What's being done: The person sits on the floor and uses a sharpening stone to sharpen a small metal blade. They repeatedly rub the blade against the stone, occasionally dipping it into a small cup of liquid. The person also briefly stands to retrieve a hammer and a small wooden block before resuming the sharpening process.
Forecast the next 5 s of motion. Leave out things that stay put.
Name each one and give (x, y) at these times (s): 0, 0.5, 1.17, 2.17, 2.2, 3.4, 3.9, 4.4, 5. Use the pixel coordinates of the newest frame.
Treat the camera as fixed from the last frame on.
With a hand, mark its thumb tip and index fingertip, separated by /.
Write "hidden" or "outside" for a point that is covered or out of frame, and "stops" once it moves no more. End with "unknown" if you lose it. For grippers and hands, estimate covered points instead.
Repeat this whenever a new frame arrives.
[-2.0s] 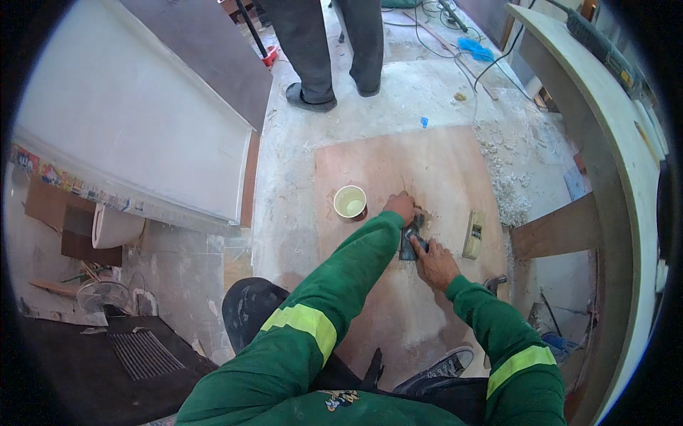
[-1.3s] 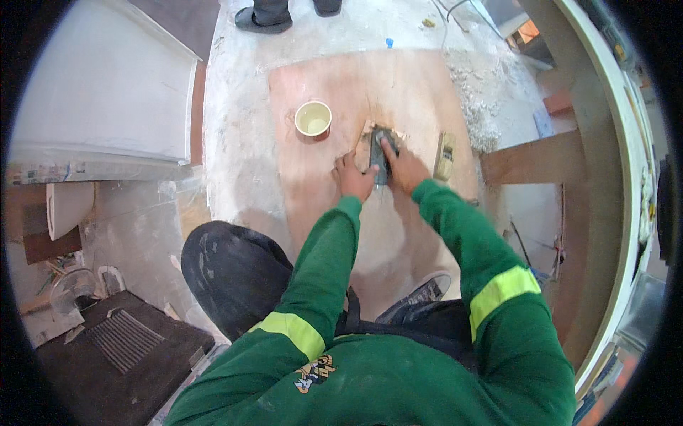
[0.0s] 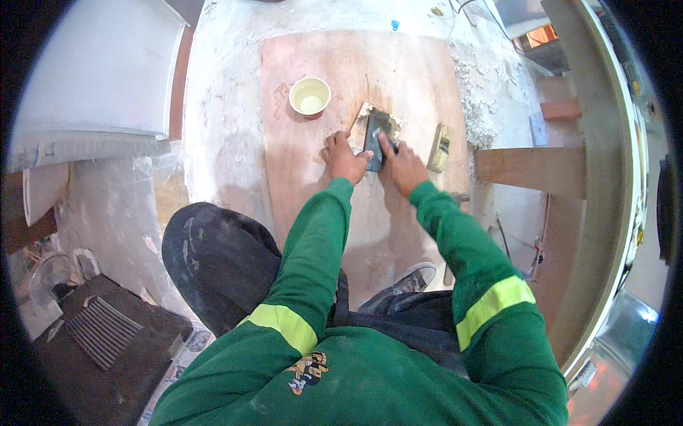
small metal plane blade: (388, 143) (383, 117) (392, 121) (381, 130) (380, 129) (377, 128) (378, 134) (381, 142) (387, 120)
red paper cup: (309, 98) (309, 98) (309, 98) (343, 109) (345, 111) (341, 103) (314, 99) stops
left hand: (369, 154)/(344, 134) (368, 157)/(344, 135) (353, 147)/(326, 132) (348, 123)/(334, 96) (351, 124)/(338, 97) (350, 121)/(333, 94) (335, 116)/(309, 94) (355, 138)/(345, 136) (389, 108)/(385, 112)
right hand: (392, 161)/(382, 133) (390, 140)/(382, 112) (398, 128)/(391, 118) (385, 133)/(380, 135) (385, 132)/(380, 134) (385, 130)/(379, 132) (385, 136)/(382, 138) (383, 134)/(385, 148) (393, 118)/(388, 125)

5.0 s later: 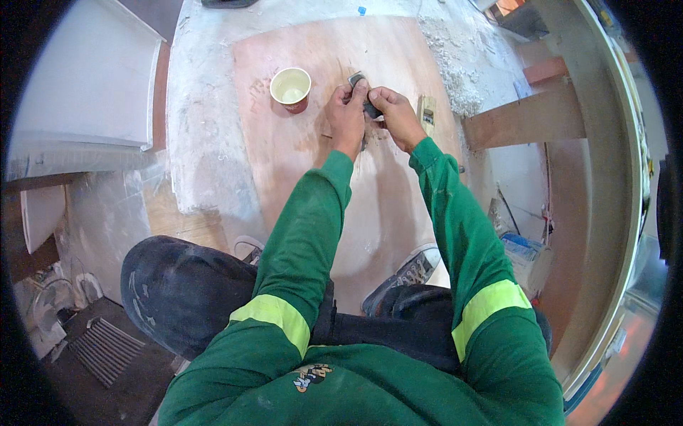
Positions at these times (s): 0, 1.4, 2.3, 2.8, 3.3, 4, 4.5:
left hand: (364, 82)/(363, 89) (367, 85)/(375, 85) (362, 97)/(370, 92) (363, 101)/(369, 96) (361, 101)/(367, 97) (368, 89)/(369, 82) (358, 99)/(359, 94)
right hand: (371, 93)/(367, 101) (378, 97)/(374, 103) (372, 106)/(369, 112) (371, 109)/(369, 114) (371, 110)/(369, 116) (377, 92)/(369, 94) (370, 96)/(366, 97)

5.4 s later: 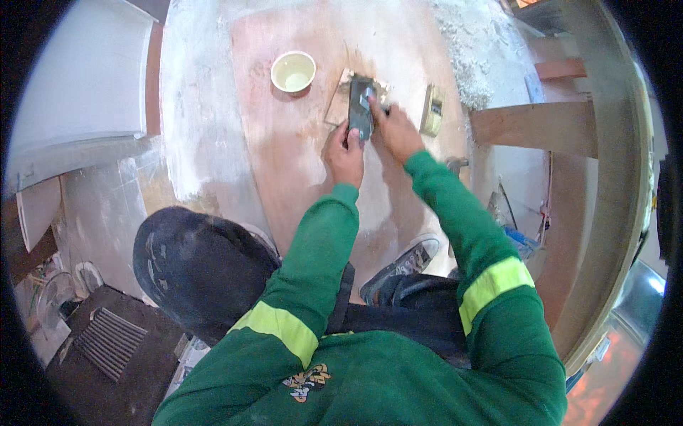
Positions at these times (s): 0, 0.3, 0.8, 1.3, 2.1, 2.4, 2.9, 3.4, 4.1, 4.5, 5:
small metal plane blade: (375, 102) (376, 125) (373, 91) (368, 92) (376, 91) (375, 97) (375, 110) (375, 136) (372, 133) (373, 137) (371, 111)
right hand: (381, 131)/(373, 97) (386, 148)/(374, 119) (382, 118)/(371, 84) (378, 116)/(362, 85) (379, 116)/(371, 84) (379, 121)/(369, 90) (372, 137)/(368, 107) (377, 154)/(370, 125) (374, 152)/(367, 122) (376, 151)/(370, 121) (373, 135)/(365, 104)

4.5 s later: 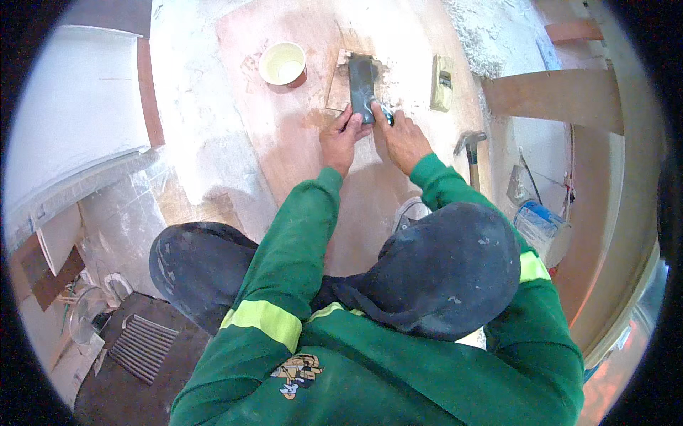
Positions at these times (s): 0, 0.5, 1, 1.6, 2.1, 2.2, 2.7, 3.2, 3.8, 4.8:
small metal plane blade: (381, 112) (375, 85) (369, 63) (381, 104) (383, 71) (382, 74) (391, 104) (400, 101) (391, 70) (390, 105)
left hand: (359, 114)/(352, 105) (355, 111)/(348, 105) (359, 110)/(355, 101) (360, 114)/(353, 105) (363, 111)/(359, 101) (363, 113)/(360, 103) (362, 109)/(359, 97) (369, 105)/(367, 94) (366, 108)/(365, 98) (361, 109)/(359, 99)
right hand: (386, 126)/(375, 95) (381, 110)/(367, 78) (380, 92)/(362, 62) (390, 126)/(374, 95) (394, 98)/(377, 61) (389, 99)/(374, 62) (398, 124)/(385, 91) (408, 122)/(394, 90) (403, 99)/(384, 63) (401, 123)/(381, 94)

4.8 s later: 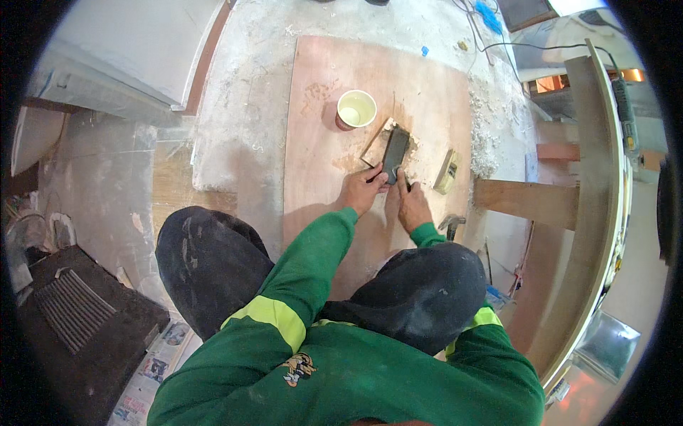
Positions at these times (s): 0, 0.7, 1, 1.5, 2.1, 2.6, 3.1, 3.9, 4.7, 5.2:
small metal plane blade: (403, 179) (404, 174) (405, 150) (401, 175) (411, 144) (405, 154) (401, 178) (406, 141) (406, 138) (401, 175)
right hand: (405, 196)/(401, 168) (406, 191)/(402, 164) (404, 174)/(405, 143) (404, 193)/(398, 167) (406, 172)/(408, 141) (399, 181)/(399, 150) (407, 190)/(400, 164) (408, 167)/(405, 139) (407, 163)/(404, 135) (399, 191)/(399, 162)

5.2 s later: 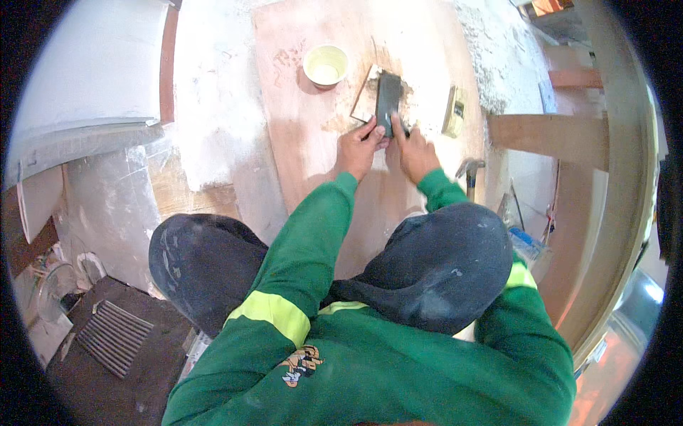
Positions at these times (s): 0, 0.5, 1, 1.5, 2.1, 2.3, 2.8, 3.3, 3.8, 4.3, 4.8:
small metal plane blade: (400, 124) (400, 114) (396, 90) (400, 120) (397, 81) (396, 129) (395, 95) (425, 121) (423, 134) (423, 129) (417, 130)
left hand: (381, 128)/(375, 119) (379, 126)/(374, 117) (378, 126)/(374, 117) (378, 126)/(373, 118) (377, 124)/(372, 114) (377, 126)/(370, 117) (374, 126)/(368, 116) (386, 103)/(380, 94) (437, 107)/(430, 112) (441, 116)/(432, 108) (428, 123)/(422, 110)
right hand: (402, 141)/(394, 110) (404, 136)/(396, 106) (402, 120)/(395, 88) (398, 137)/(394, 105) (401, 107)/(395, 78) (394, 143)/(392, 112) (394, 122)/(391, 89) (436, 131)/(420, 114) (434, 140)/(415, 123) (437, 135)/(417, 117) (430, 136)/(412, 122)

